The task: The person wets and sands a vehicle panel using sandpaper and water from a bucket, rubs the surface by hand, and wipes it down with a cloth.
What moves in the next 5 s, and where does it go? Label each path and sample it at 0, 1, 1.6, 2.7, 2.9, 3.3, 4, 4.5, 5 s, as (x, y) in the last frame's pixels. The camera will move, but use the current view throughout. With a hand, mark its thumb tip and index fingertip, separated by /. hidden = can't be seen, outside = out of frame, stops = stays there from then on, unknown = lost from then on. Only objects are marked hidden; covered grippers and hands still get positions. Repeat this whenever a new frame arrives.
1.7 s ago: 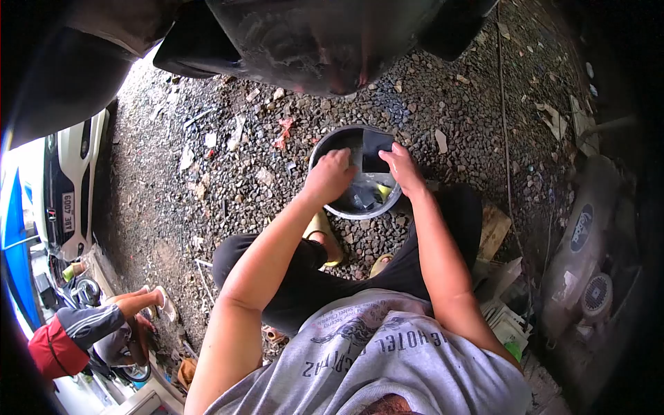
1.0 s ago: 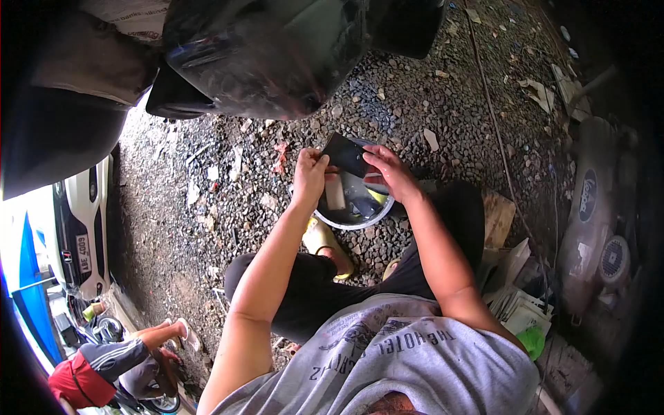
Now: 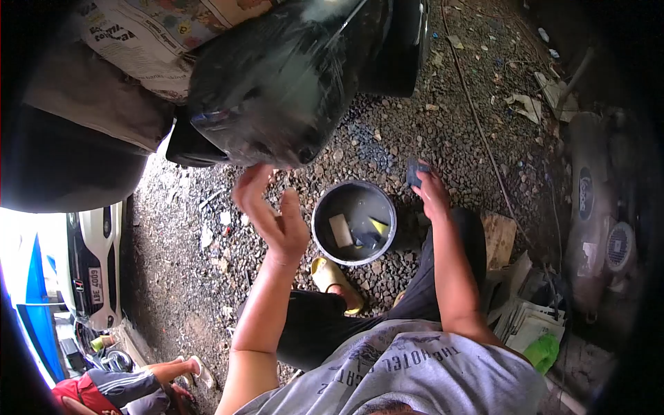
black sandpaper sheet: (416, 172) (257, 82) (294, 45) (292, 146) (256, 124) (269, 156) (273, 120) (265, 121) (230, 130)
right hand: (418, 171)/(417, 162) (241, 140)/(261, 46) (274, 86)/(307, 11) (275, 191)/(293, 128) (251, 172)/(246, 111) (279, 180)/(248, 151) (282, 147)/(247, 130) (282, 144)/(241, 131) (262, 168)/(227, 155)

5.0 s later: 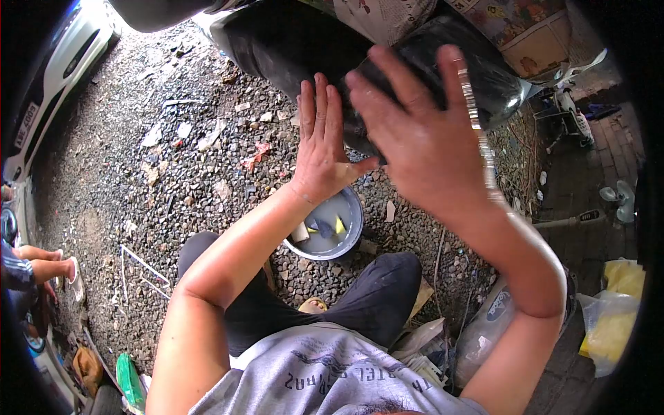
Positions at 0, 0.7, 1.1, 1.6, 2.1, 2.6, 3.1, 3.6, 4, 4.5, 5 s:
black sandpaper sheet: (399, 88) (428, 104) (432, 77) (456, 85) (472, 118) (460, 116) (511, 121) (450, 143) (439, 150) (501, 119) (527, 96)
left hand: (376, 164)/(331, 86) (377, 161)/(333, 86) (381, 164)/(335, 85) (383, 165)/(335, 85) (384, 163)/(334, 85) (400, 170)/(367, 78) (429, 147)/(455, 81) (422, 141)/(456, 79) (434, 164)/(449, 71) (436, 166)/(444, 69) (431, 160)/(456, 79)
right hand: (389, 145)/(367, 100) (417, 152)/(396, 110) (430, 131)/(414, 73) (452, 126)/(440, 72) (471, 156)/(472, 110) (443, 151)/(461, 104) (493, 131)/(517, 109) (416, 167)/(471, 136) (409, 173)/(458, 142) (489, 120)/(513, 116) (522, 99)/(533, 92)

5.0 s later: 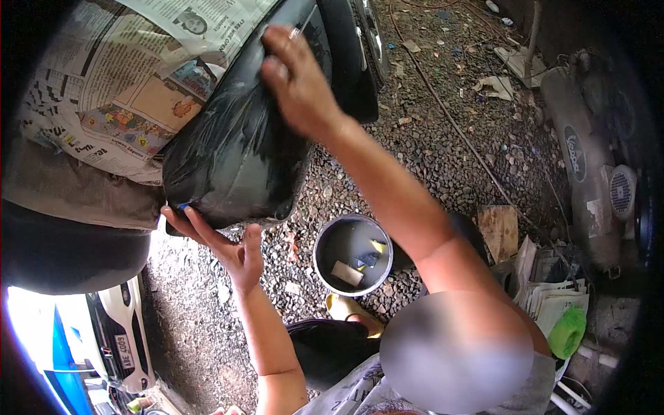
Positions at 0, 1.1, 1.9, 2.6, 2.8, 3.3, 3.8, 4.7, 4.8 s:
black sandpaper sheet: (266, 54) (218, 125) (285, 19) hidden hidden hidden (311, 56) (294, 19) (283, 30)
right hand: (262, 69)/(269, 38) (229, 153)/(211, 118) (284, 19)/(282, 3) (325, 108)/(322, 97) (319, 103)/(324, 88) (323, 99)/(324, 86) (308, 44)/(319, 29) outside (287, 21)/(288, 11)

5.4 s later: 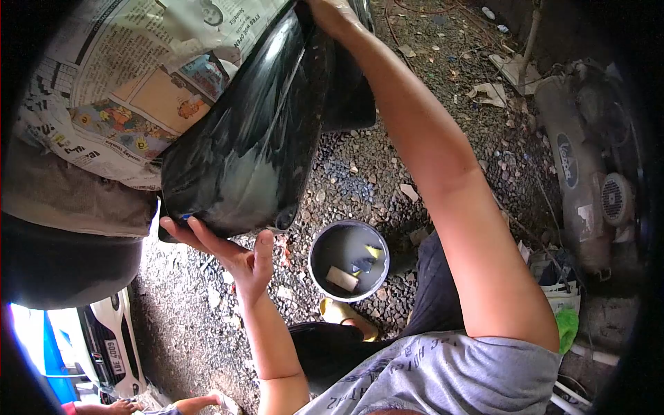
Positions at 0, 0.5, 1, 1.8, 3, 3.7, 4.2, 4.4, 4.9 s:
black sandpaper sheet: (304, 12) (308, 37) (316, 54) (288, 179) (360, 261) (337, 244) (338, 251) (352, 242) (350, 256)
right hand: outside (308, 18)/outside (315, 44)/(327, 22) (271, 214)/(299, 152) (352, 270)/(353, 256) (336, 245)/(333, 235) (323, 254)/(339, 242) (351, 242)/(354, 234) (352, 261)/(356, 262)

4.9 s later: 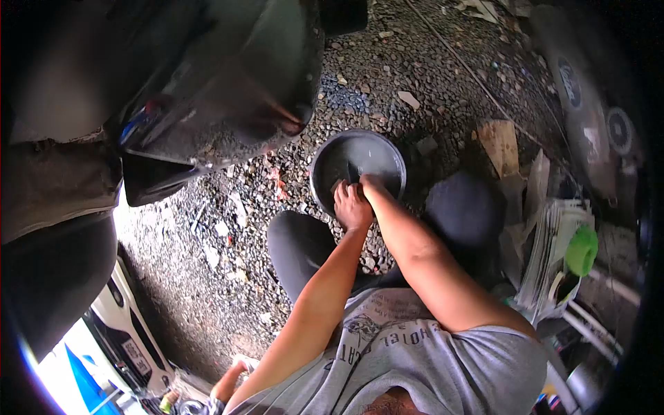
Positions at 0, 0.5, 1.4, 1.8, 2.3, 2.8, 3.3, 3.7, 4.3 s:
black sandpaper sheet: (355, 174) (364, 167) (366, 186) (348, 177) (374, 109) (355, 104) (336, 100) (320, 98) (325, 88)
left hand: (360, 190)/(356, 185) (362, 195)/(354, 177) (350, 183)/(353, 181) (333, 174)/(336, 167) (333, 173)/(311, 155) (337, 174)/(315, 153) stops
right hand: (358, 180)/(361, 180) (370, 187)/(373, 186) (369, 172)/(366, 170) (356, 182)/(365, 168) (361, 125)/(380, 99) (286, 164)/(339, 84) (309, 148)/(343, 87) (315, 112)/(321, 86) (319, 102)/(333, 68)

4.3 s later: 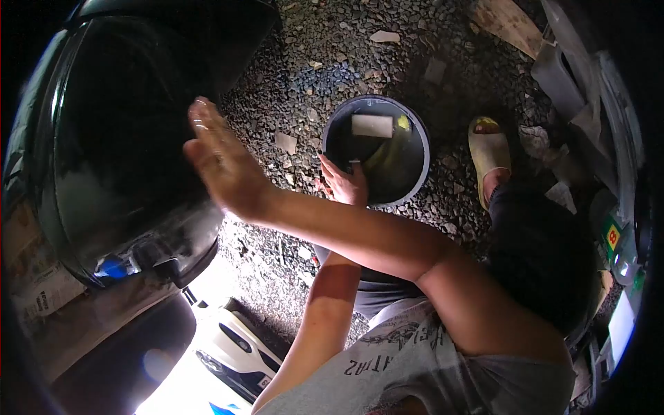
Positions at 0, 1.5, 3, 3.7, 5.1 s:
black sandpaper sheet: (195, 140) (222, 165) (228, 159) (202, 125) (196, 226)
right hand: (187, 164)/(198, 111) (228, 196)/(227, 144) (230, 177)/(232, 131) (204, 129)/(205, 93) (206, 267)/(169, 227)

